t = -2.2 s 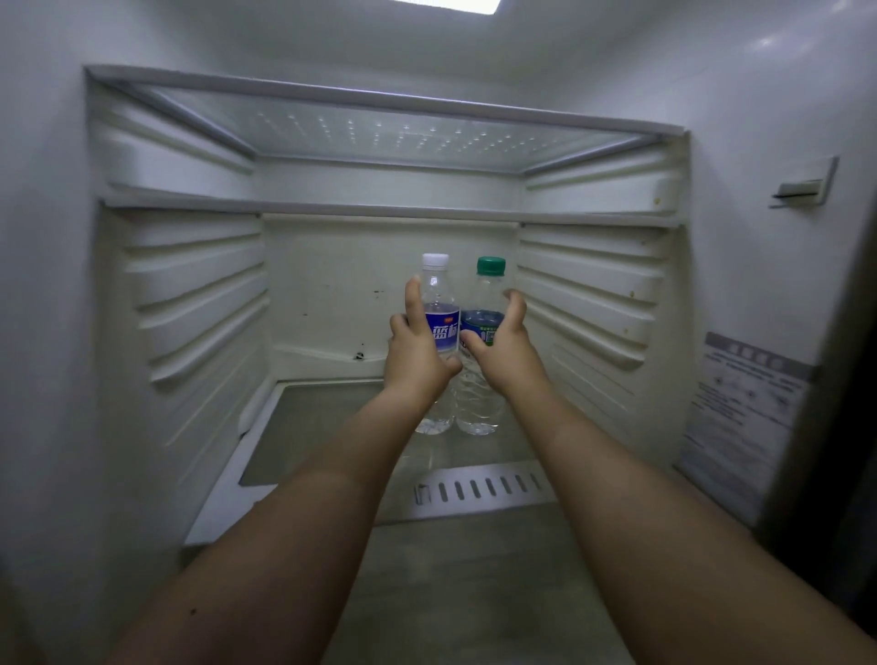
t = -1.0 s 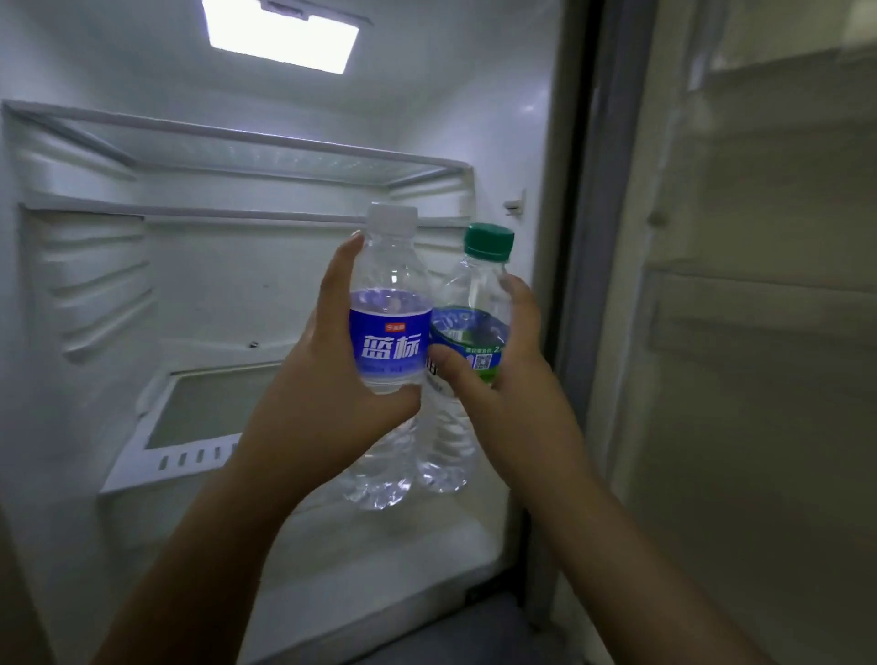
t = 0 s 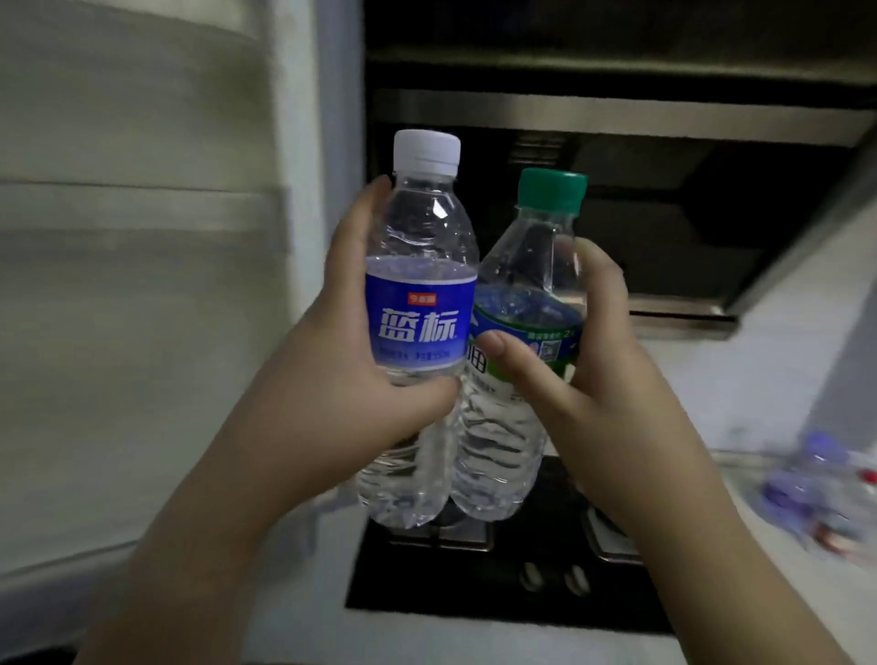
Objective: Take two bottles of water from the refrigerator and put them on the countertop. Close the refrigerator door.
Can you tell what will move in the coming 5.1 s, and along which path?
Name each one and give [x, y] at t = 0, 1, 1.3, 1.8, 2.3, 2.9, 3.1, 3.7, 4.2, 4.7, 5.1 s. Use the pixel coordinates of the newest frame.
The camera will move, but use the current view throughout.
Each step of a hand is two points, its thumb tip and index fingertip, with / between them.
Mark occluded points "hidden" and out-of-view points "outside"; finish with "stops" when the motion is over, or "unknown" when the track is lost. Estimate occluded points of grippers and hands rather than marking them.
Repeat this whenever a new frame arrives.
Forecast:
white-capped water bottle with blue label: [418, 336] outside outside outside outside outside outside outside outside hidden hidden
green-capped water bottle: [521, 350] outside outside outside outside outside outside outside outside hidden hidden
left hand: [462, 388]/[403, 174] outside outside outside outside outside outside outside/[861, 484] outside/[868, 420] outside [710, 566]/[772, 489]
right hand: [491, 343]/[548, 228] outside outside outside outside outside outside outside outside [854, 482]/[774, 421] [567, 416]/[538, 368]

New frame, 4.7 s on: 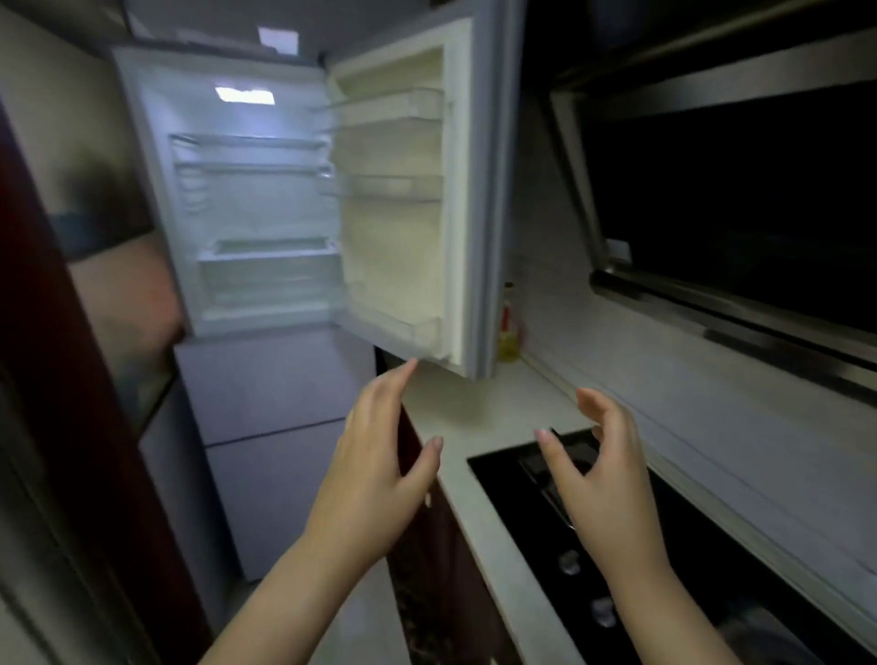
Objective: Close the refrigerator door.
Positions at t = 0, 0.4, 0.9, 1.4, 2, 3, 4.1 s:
upper refrigerator door: [418, 199] [418, 199] [418, 199] [402, 181] [308, 183] [212, 196] [244, 190]
left hand: [449, 436]/[429, 359] [389, 350]/[372, 291] [430, 296]/[424, 250] [430, 277]/[423, 232] [354, 251]/[340, 212] [198, 251]/[173, 204] [180, 228]/[134, 200]
right hand: [541, 433]/[573, 385] [480, 323]/[502, 297] [488, 270]/[510, 254] [471, 262]/[501, 241] [360, 289]/[379, 261] [217, 292]/[238, 252] [232, 279]/[226, 245]

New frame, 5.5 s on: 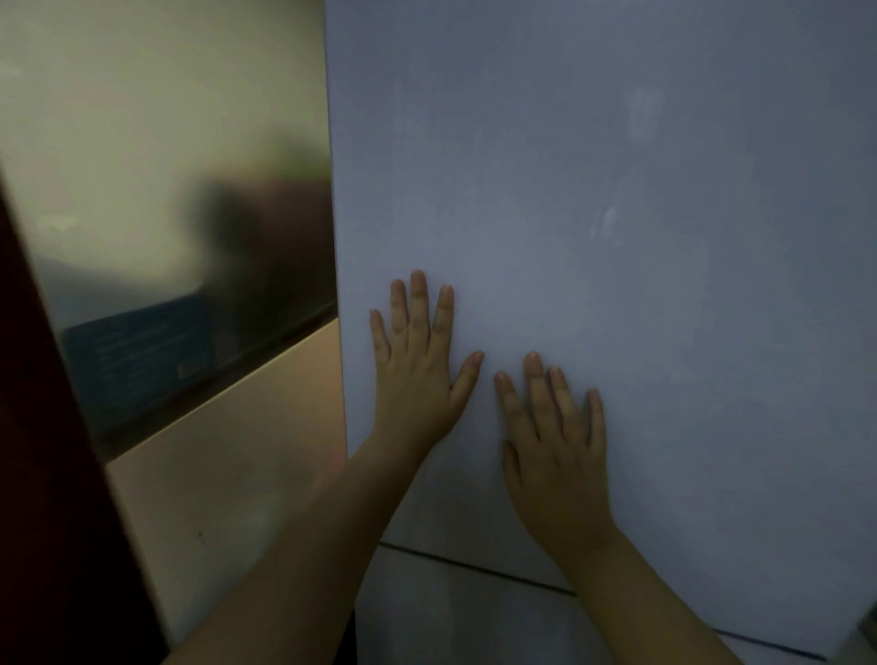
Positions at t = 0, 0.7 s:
upper refrigerator door: [603, 274] [659, 288]
left hand: [473, 344]/[436, 281] [472, 367]/[442, 298]
right hand: [518, 432]/[514, 372] [516, 442]/[535, 362]

